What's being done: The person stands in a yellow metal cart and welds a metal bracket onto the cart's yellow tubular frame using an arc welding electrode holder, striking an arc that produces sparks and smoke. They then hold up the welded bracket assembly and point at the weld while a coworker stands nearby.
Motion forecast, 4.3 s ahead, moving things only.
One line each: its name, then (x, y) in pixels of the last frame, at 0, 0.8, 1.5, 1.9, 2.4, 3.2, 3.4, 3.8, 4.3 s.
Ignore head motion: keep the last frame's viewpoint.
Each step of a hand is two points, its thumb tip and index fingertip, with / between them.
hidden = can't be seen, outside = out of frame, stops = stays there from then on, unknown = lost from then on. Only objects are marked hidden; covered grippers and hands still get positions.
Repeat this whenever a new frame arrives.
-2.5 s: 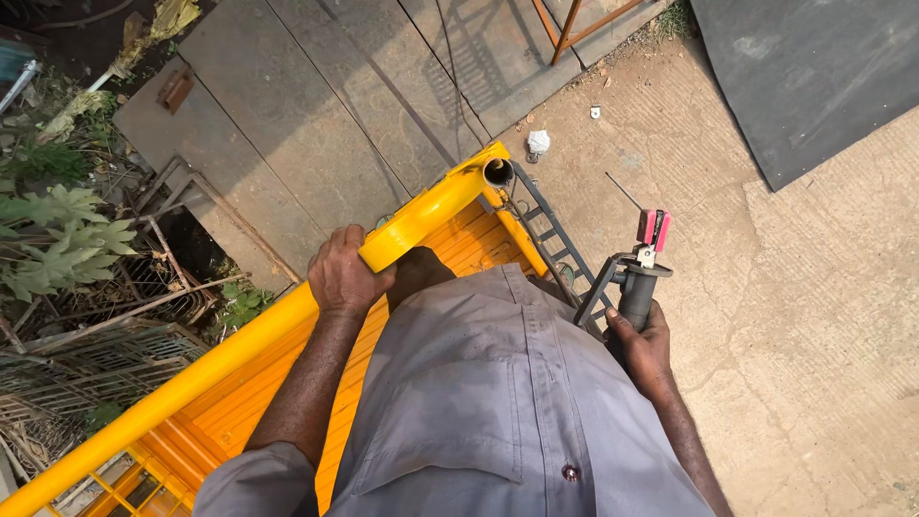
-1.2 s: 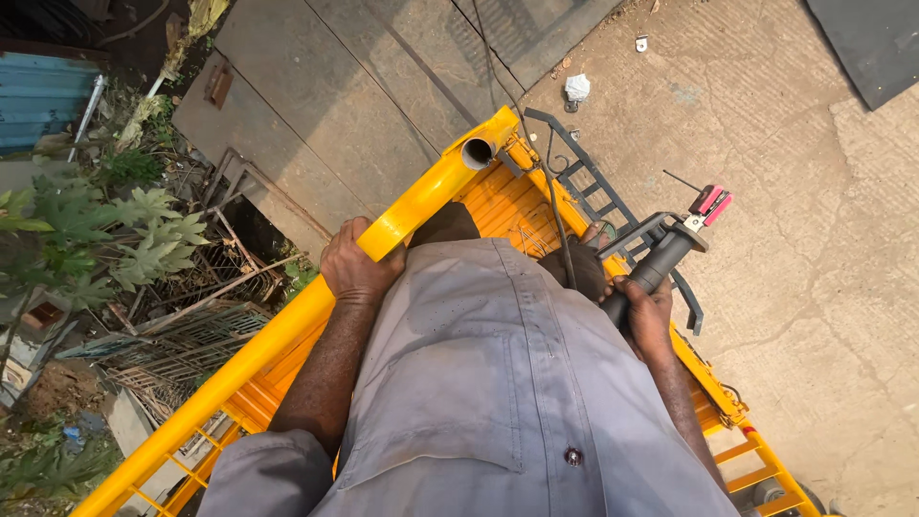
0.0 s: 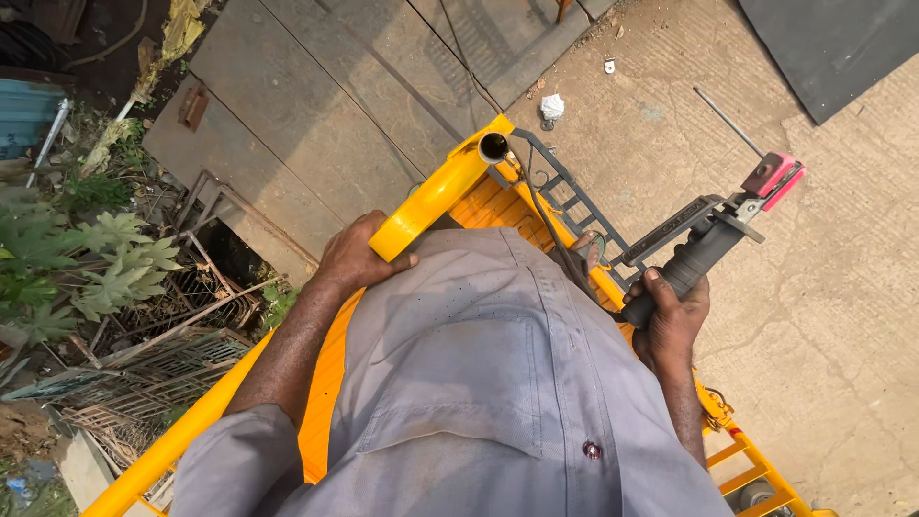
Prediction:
black and pink welding electrode holder with rod: (718, 237) (689, 235) (686, 274) (674, 300) (652, 296) (646, 291) (653, 285) (660, 270) (672, 278)
left hand: (412, 264)/(393, 233) (366, 65)/(373, 80) (386, 92)/(383, 94) (386, 141)/(384, 142) (392, 182)/(385, 172) (379, 170)/(369, 178) (389, 187)/(375, 193) (391, 183)/(370, 183) (392, 191)/(374, 199)
right hand: (649, 273)/(675, 253) (627, 281)/(648, 259) (626, 302)/(644, 290) (627, 313)/(635, 306) (601, 303)/(605, 307) (598, 294)/(603, 293) (603, 294)/(610, 287) (611, 288)/(618, 276) (624, 301)/(633, 293)

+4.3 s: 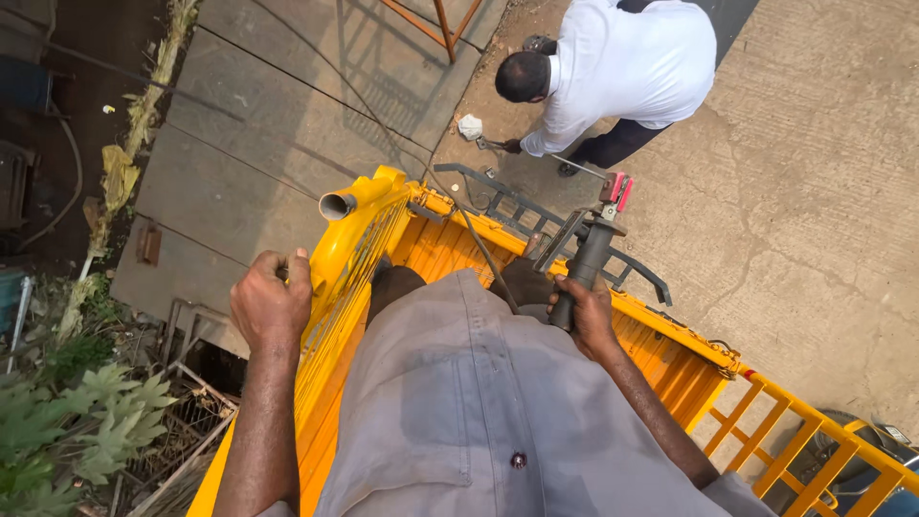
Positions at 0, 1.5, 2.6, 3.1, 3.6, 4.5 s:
black and pink welding electrode holder with rod: (596, 241) (604, 252) (602, 248) (604, 254) (604, 258) (628, 295)
left hand: (299, 255)/(289, 268) (314, 257)/(306, 265) (332, 261)/(318, 260) (326, 267)/(310, 264) (340, 277)/(322, 269) (552, 219)/(549, 229)
right hand: (561, 278)/(571, 268) (561, 281)/(572, 269) (558, 279)/(571, 267) (559, 282)/(573, 277) (559, 284)/(573, 280) (579, 314)/(589, 315)

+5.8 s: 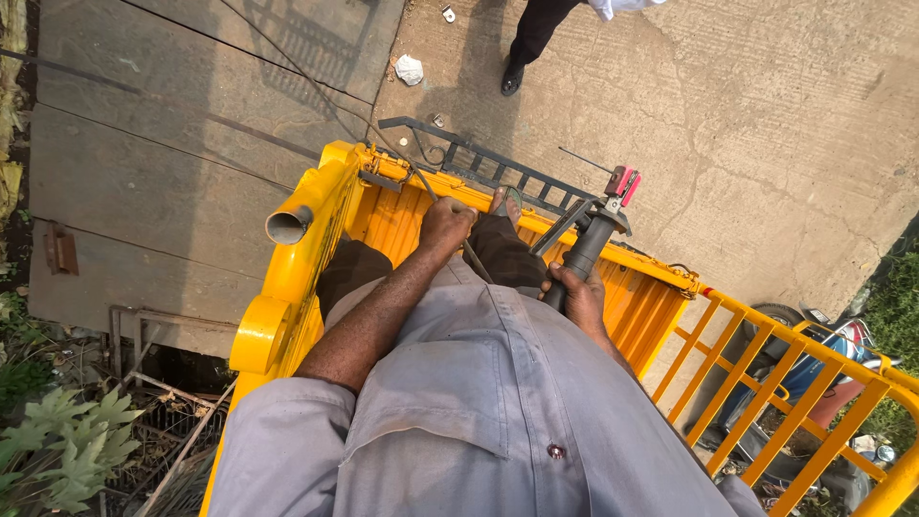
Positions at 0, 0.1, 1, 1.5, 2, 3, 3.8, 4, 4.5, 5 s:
black and pink welding electrode holder with rod: (599, 230) (599, 229) (599, 230) (603, 226) (604, 230) (617, 224) (638, 251) (637, 243) (639, 205) (699, 130)
blue-handled pliers: (463, 12) (463, 12) (463, 12) (463, 12) (463, 12) (463, 12) (463, 12) (395, 65) (402, 97) (432, 235)
white metal bracket: hidden hidden hidden hidden hidden hidden hidden hidden (315, 53) (338, 184)
left hand: (478, 209)/(471, 212) (477, 208)/(469, 211) (478, 181)/(476, 186) (476, 142)/(477, 165) (487, 143)/(489, 164) (476, 147)/(477, 172) (473, 85)/(414, 109) (449, 79)/(395, 104) (469, 116)/(458, 120) (506, 268)/(477, 238)
right hand: (554, 267)/(566, 259) (555, 267)/(566, 259) (556, 269)/(569, 260) (560, 273)/(574, 254) (559, 284)/(573, 262) (568, 274)/(584, 256) (586, 304)/(594, 285) (584, 299)/(596, 279) (593, 268)/(604, 242) (639, 218)/(654, 180)

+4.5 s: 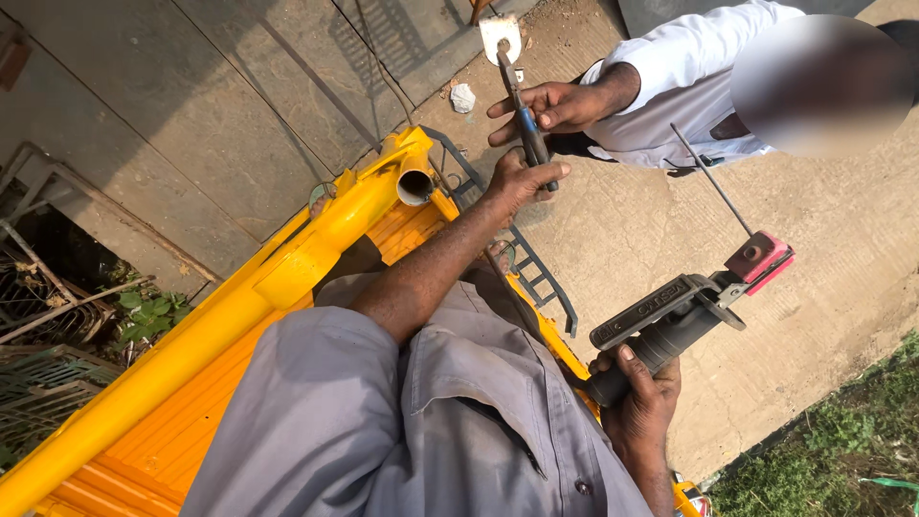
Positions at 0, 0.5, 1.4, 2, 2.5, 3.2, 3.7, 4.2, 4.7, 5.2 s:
black and pink welding electrode holder with rod: (689, 316) (789, 282) (665, 186) (535, 138) (594, 132) (640, 205) (680, 217) (655, 243) (662, 248) (716, 275)
blue-handled pliers: (524, 118) (499, 246) (485, 271) (454, 291) (473, 297) (526, 264) (499, 275) (486, 264) (492, 250) (482, 239)
white metal bracket: (500, 39) (470, 149) (465, 168) (411, 198) (430, 209) (463, 188) (457, 189) (440, 171) (441, 160) (432, 149)
left hand: (569, 166)/(550, 164) (542, 311)/(521, 272) (524, 355)/(503, 287) (512, 357)/(482, 290) (525, 364)/(493, 280) (581, 336)/(539, 270) (553, 358)/(514, 313) (536, 346)/(503, 296) (549, 328)/(509, 280) (529, 315)/(501, 272)
right hand: (623, 350)/(639, 332) (699, 327)/(723, 302) (602, 254)/(619, 221) (492, 226)/(486, 182) (541, 217)/(542, 179) (591, 275)/(598, 241) (618, 280)/(638, 244) (626, 306)/(643, 263) (651, 307)/(671, 248) (712, 328)/(730, 266)

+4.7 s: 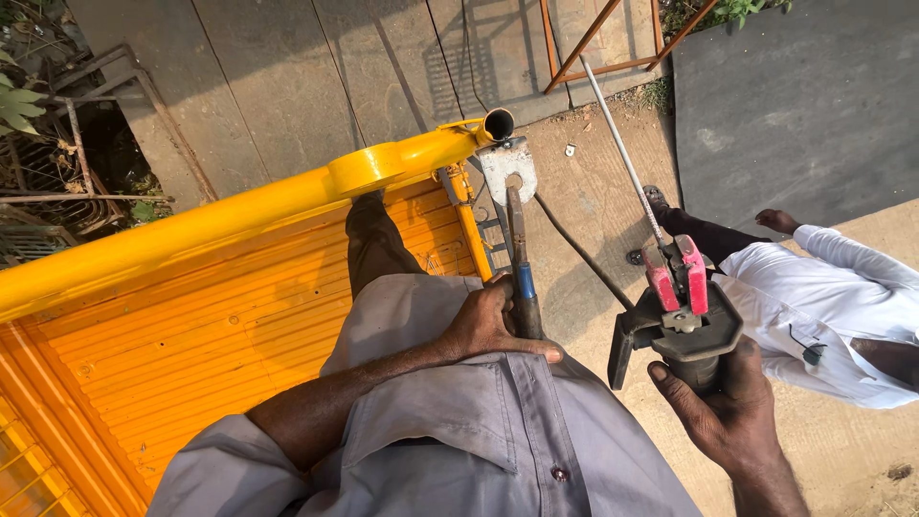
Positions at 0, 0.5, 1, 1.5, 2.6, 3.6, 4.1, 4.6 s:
black and pink welding electrode holder with rod: (686, 319) (734, 360) (733, 352) (743, 340) (780, 307) (784, 296) (759, 255) (778, 242)
blue-handled pliers: (521, 267) (518, 252) (524, 241) (523, 243) (536, 239) (543, 236) stops
white metal bracket: (507, 168) (505, 153) (517, 145) (514, 146) (524, 140) (532, 135) stops
left hand: (550, 360)/(525, 303) (537, 338)/(521, 292) (545, 326)/(525, 286) (542, 327)/(525, 285) (560, 324)/(534, 284) (570, 321)/(545, 282) stops
right hand: (658, 373)/(695, 322) (715, 411)/(751, 355) (737, 406)/(762, 347) (753, 405)/(771, 343) (794, 387)/(810, 302) (796, 377)/(813, 297) (761, 340)/(773, 266) (770, 334)/(784, 262)

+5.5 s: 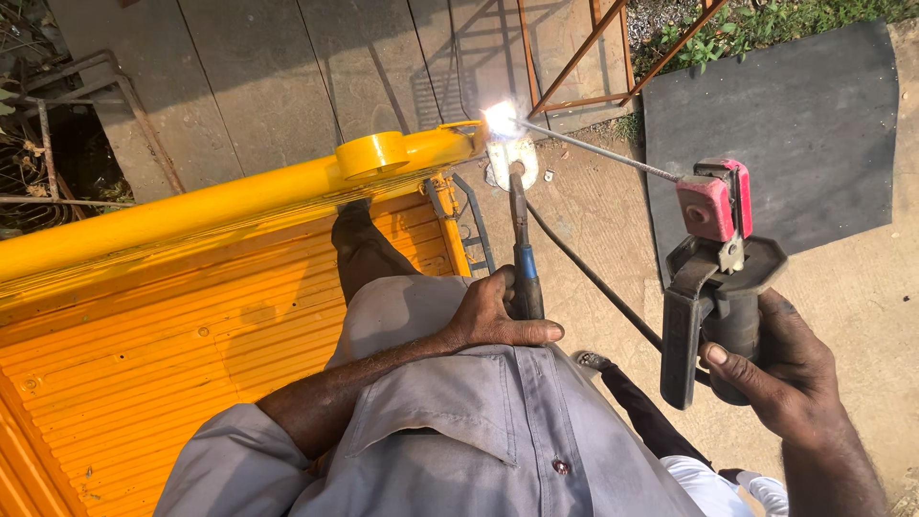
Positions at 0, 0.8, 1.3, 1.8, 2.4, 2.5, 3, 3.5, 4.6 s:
black and pink welding electrode holder with rod: (724, 273) (769, 315) (767, 312) (759, 308) (738, 327) (719, 342) (773, 316) (765, 311) (758, 320)
right hand: (716, 353)/(732, 287) (773, 398)/(777, 331) (772, 394)/(773, 326) (763, 394)/(771, 319) (754, 404)/(768, 333) (743, 408)/(752, 337) (769, 401)/(778, 335) (762, 397)/(769, 334) (762, 397)/(769, 333)

